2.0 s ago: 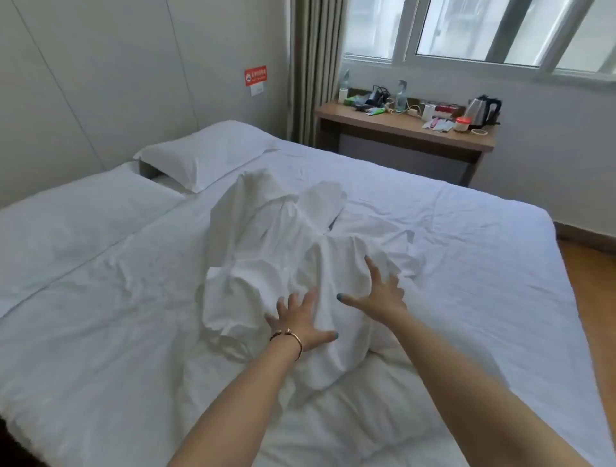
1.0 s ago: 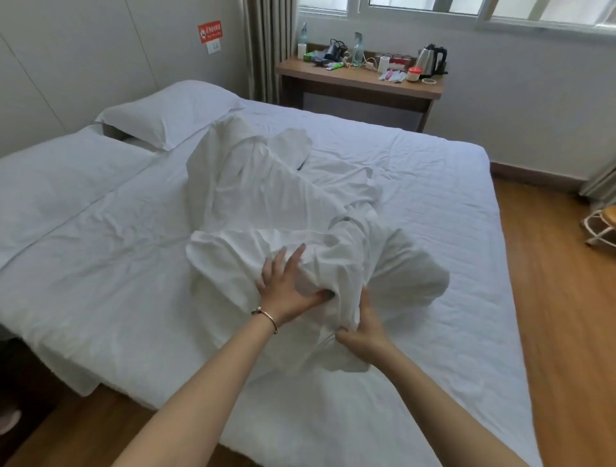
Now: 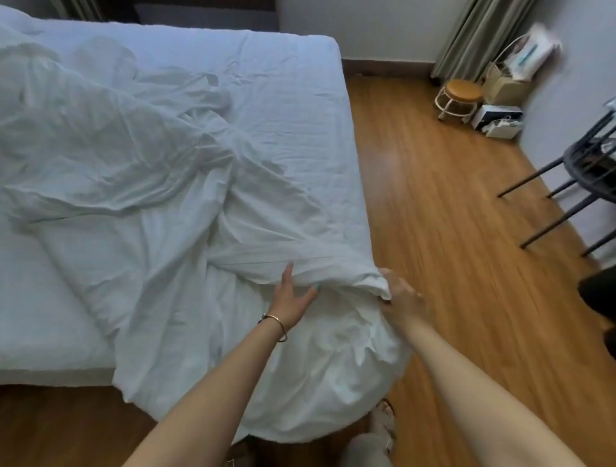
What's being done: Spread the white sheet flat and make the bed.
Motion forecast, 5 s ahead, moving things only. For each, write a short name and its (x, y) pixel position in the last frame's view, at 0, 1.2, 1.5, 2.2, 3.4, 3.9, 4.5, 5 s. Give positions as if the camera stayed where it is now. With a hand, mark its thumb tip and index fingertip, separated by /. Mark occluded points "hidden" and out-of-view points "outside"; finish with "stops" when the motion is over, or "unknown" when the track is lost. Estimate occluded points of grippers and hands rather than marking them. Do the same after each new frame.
white duvet sheet: (188, 226) (208, 246) (202, 237) (202, 237) (254, 182) (256, 170) (289, 117) (300, 102)
left hand: (319, 287)/(292, 262) (348, 299)/(326, 287) (347, 244)/(340, 259) (276, 176)/(246, 208) (312, 119)/(290, 115) (315, 125)/(295, 130) (348, 111)/(333, 110) (369, 121)/(357, 125)
right hand: (379, 295)/(380, 269) (396, 281)/(382, 255) (395, 232)/(384, 220) (308, 143)/(289, 142) (271, 117)/(241, 116) (277, 110)/(252, 126) (314, 81)/(313, 82) (337, 82)/(329, 91)

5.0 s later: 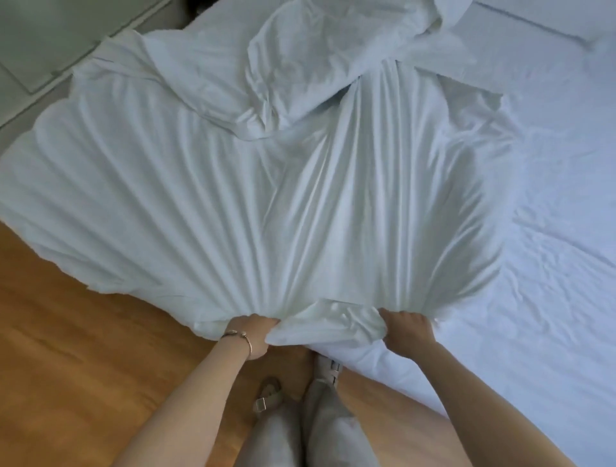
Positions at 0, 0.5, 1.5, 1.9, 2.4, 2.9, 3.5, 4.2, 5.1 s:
white duvet sheet: (279, 173) (317, 180) (345, 169) (429, 151) (446, 184) (450, 205) (523, 294) (523, 317) (379, 224)
left hand: (267, 336)/(284, 323) (423, 305)/(419, 286) (427, 220)/(409, 184) (544, 221)/(542, 181) (518, 332)/(533, 290) (535, 338)/(538, 283) (591, 420)/outside outside/(596, 396) outside
right hand: (391, 330)/(379, 311) (468, 316)/(466, 284) (469, 161)/(475, 160) outside (561, 297)/(615, 291) (559, 291)/(614, 279) outside outside outside

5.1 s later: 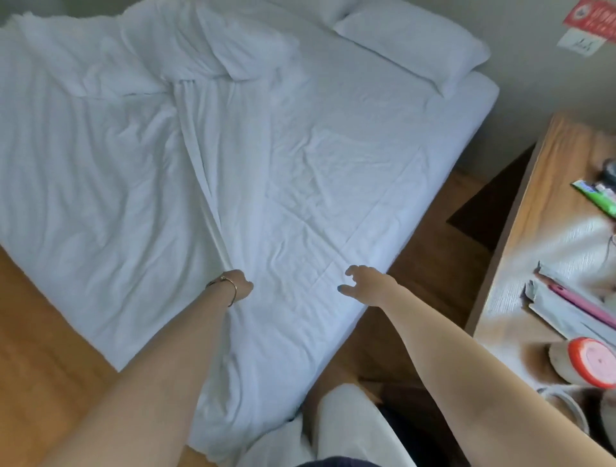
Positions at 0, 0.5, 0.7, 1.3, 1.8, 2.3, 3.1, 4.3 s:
white duvet sheet: (149, 183) (149, 183) (149, 183) (149, 183) (160, 173) (199, 167) (229, 166) (255, 149)
left hand: (244, 285)/(239, 293) (249, 249)/(248, 253) (265, 234)/(261, 243) (276, 182)/(263, 188) (233, 168)/(208, 159) (331, 187)/(333, 177) (332, 126)/(317, 138) (390, 112)/(374, 103)
right hand: (339, 285)/(348, 270) (312, 224)/(310, 215) (316, 203)/(314, 202) (314, 180)/(311, 181) (265, 141)/(255, 130) (291, 124)/(267, 124) (360, 156)/(353, 148) (328, 89)/(314, 96)

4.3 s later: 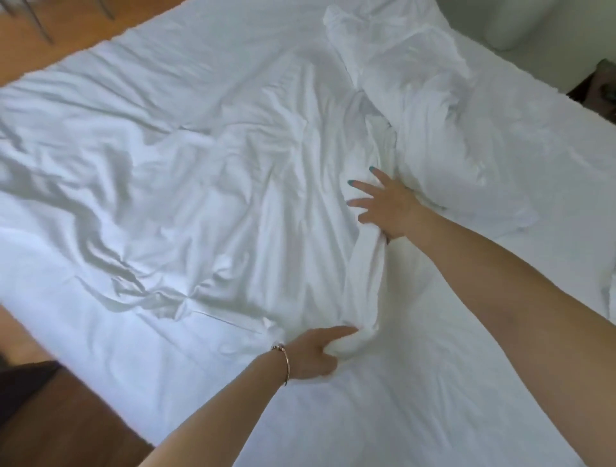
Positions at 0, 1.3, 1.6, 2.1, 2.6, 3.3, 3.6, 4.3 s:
white duvet sheet: (269, 164) (303, 180) (323, 199) (385, 250) (373, 304) (380, 265) (441, 338) (472, 398)
left hand: (329, 362)/(358, 329) (367, 344)/(388, 327) (465, 466)/(481, 408) outside outside (524, 397)/(465, 348) outside outside
right hand: (380, 241)/(362, 221) (485, 339)/(477, 310) (596, 430)/(574, 403) outside outside outside outside outside

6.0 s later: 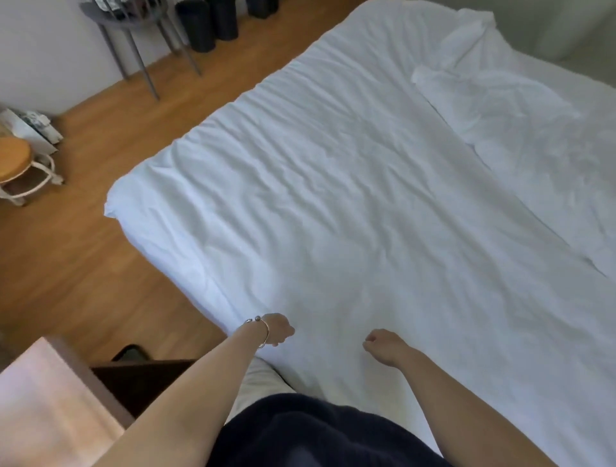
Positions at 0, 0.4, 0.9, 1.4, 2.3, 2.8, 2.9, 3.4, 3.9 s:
white duvet sheet: (404, 212) (404, 212) (404, 212) (404, 212) (214, 166) (407, 143) stops
left hand: (286, 329)/(287, 337) (208, 299)/(204, 308) (146, 258)/(148, 267) (98, 195)/(112, 186) (93, 197)/(97, 196) (48, 183)/(49, 192) (47, 170)/(51, 180) (59, 95)/(57, 106) (112, 39)/(108, 30)
right hand: (367, 341)/(368, 342) (271, 303)/(275, 309) (200, 269)/(214, 276) (113, 211)/(140, 198) (122, 221)/(126, 221) (70, 212)/(87, 224) (75, 200)/(82, 213) (77, 93)/(82, 104) (149, 34)/(148, 38)

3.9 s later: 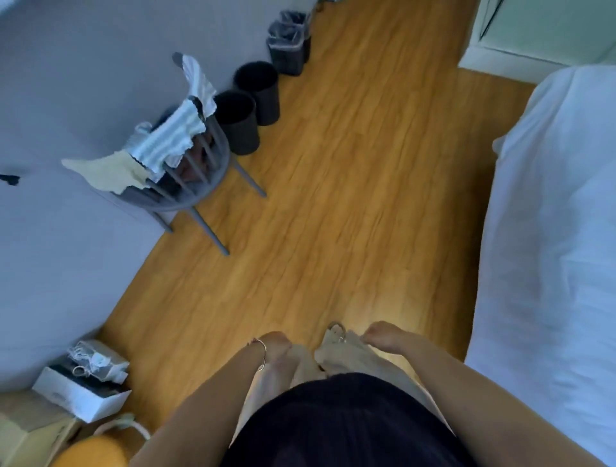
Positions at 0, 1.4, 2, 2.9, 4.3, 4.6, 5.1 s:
white duvet sheet: (553, 250) (553, 250) (553, 250) (553, 250) outside outside outside
left hand: (284, 352)/(284, 354) (471, 34)/(472, 34) outside outside outside outside outside
right hand: (363, 340)/(371, 353) (520, 42)/(518, 46) (605, 11)/(600, 20) outside outside outside outside

